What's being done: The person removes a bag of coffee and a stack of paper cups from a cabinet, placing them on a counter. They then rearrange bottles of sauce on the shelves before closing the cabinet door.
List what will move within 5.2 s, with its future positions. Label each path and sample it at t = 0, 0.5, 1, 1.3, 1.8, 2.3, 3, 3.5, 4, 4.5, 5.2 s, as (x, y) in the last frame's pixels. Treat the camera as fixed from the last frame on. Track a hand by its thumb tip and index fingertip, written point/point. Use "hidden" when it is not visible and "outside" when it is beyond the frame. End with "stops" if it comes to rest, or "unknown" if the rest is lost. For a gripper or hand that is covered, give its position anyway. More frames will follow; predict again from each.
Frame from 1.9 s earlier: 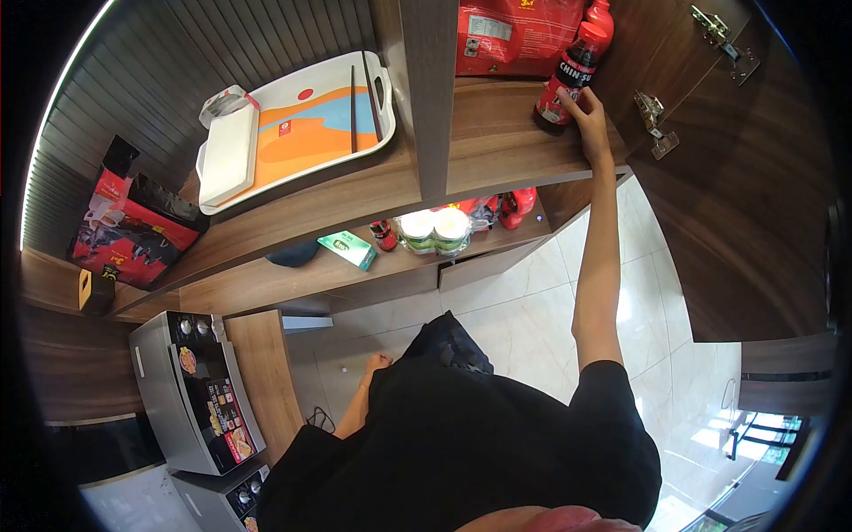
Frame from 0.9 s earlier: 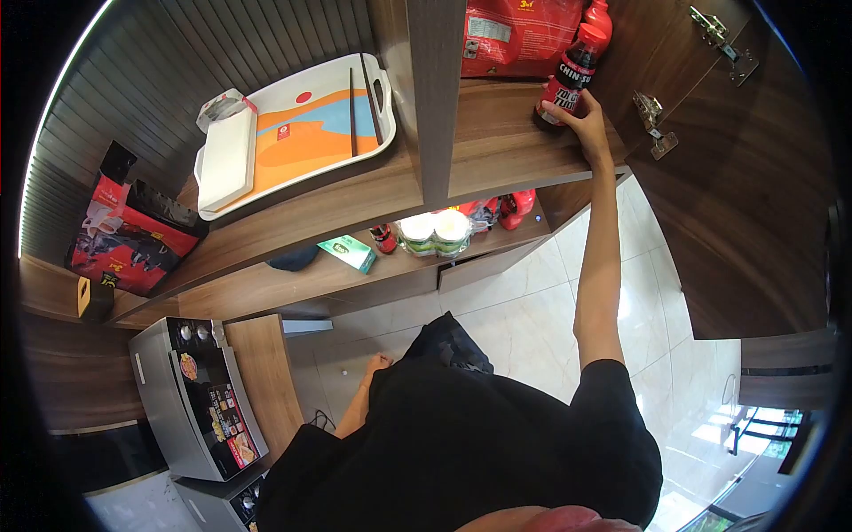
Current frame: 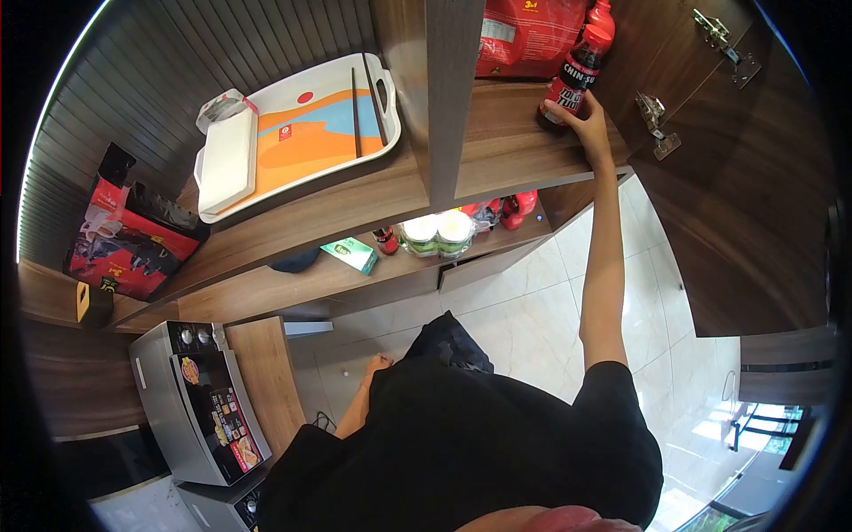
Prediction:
dark soy sauce bottle with red cap: (572, 84) (573, 80) (572, 81) (570, 83) (571, 81) (572, 82) (571, 80) (570, 98) (544, 281) (533, 259) (539, 216)
left hand: (390, 359)/(387, 361) (391, 359)/(387, 360) (393, 363)/(388, 364) (392, 364)/(388, 365) (393, 364)/(388, 364) (393, 362)/(389, 364) (393, 362)/(389, 364) (394, 358)/(391, 360) (512, 309)/(508, 278) (542, 267)/(532, 244) (581, 245)/(576, 226)
right hand: (550, 106)/(559, 89) (550, 106)/(559, 87) (550, 105)/(559, 87) (550, 106)/(559, 89) (551, 107)/(561, 88) (550, 107)/(560, 88) (551, 107)/(561, 87) (548, 116)/(570, 98) (520, 285)/(534, 268) (532, 264)/(538, 244) (528, 214)/(545, 201)

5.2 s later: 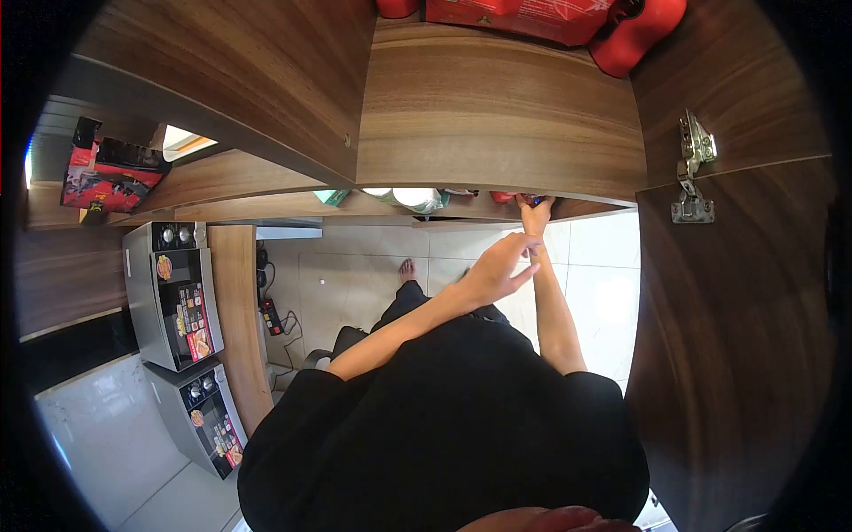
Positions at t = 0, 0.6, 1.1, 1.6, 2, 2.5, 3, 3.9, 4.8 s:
large red chili sauce bottle: (636, 33) (636, 33) (649, 11) (648, 27) (635, 114) (620, 178) (393, 288) (252, 219) (275, 197)
left hand: (536, 268)/(539, 244) (626, 104)/(598, 47) (610, 65)/(593, 30) (623, 114)/(594, 45) (595, 194)/(572, 98) (561, 228)/(557, 156) (437, 316)/(422, 268) (285, 213)/(273, 217) (304, 186)/(290, 192)
right hand: (520, 193)/(547, 186) (561, 225)/(571, 223) (608, 53)/(620, 29) (592, 86)/(604, 66) (577, 200)/(628, 174) (544, 223)/(614, 183) (402, 322)/(415, 258) (359, 261)/(356, 246) (404, 250)/(406, 239)

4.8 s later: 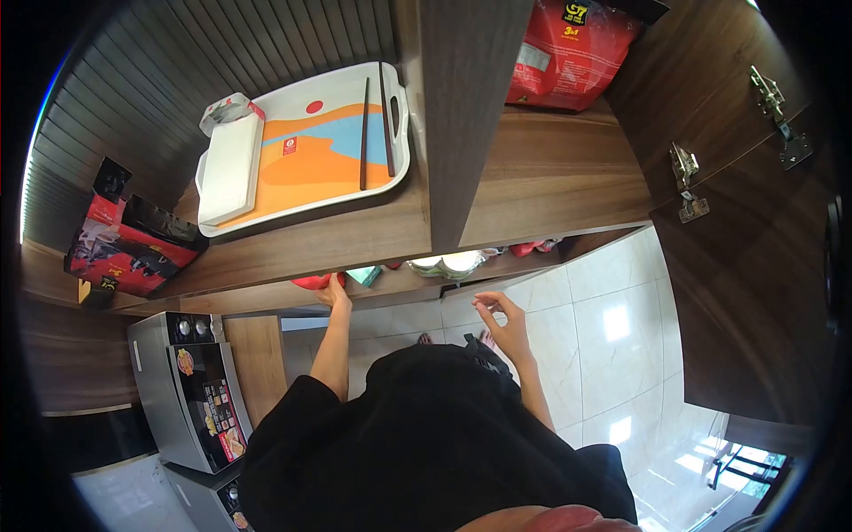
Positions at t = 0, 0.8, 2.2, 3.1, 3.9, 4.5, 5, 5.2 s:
large red chili sauce bottle: (315, 281) (334, 276) stops
red G7 3in1 coffee bag: (566, 51) (566, 51) (566, 51) (566, 51) (564, 67) (580, 84) (583, 100) (587, 99)
left hand: (336, 268)/(320, 277) (510, 302)/(528, 290) (476, 69)/(468, 63) (483, 74)/(472, 67) (481, 75)/(471, 67) (483, 74)/(474, 68) (484, 65)/(472, 63) (493, 63)/(480, 60)
right hand: (481, 307)/(479, 296) (600, 146)/(615, 125) (591, 103)/(595, 78) (601, 112)/(601, 91) (602, 120)/(600, 99) (608, 162)/(620, 133) stops

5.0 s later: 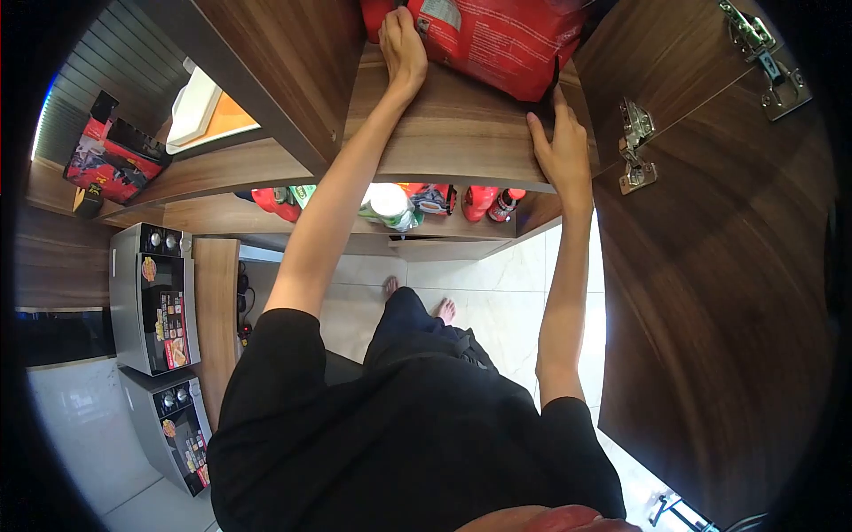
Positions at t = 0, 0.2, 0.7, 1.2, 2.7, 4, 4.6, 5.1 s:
left hand: (402, 9)/(404, 11) (402, 5)/(411, 7) (401, 6)/(411, 12) (381, 14)/(391, 12) (389, 11)/(401, 8) (387, 12)/(400, 10) stops

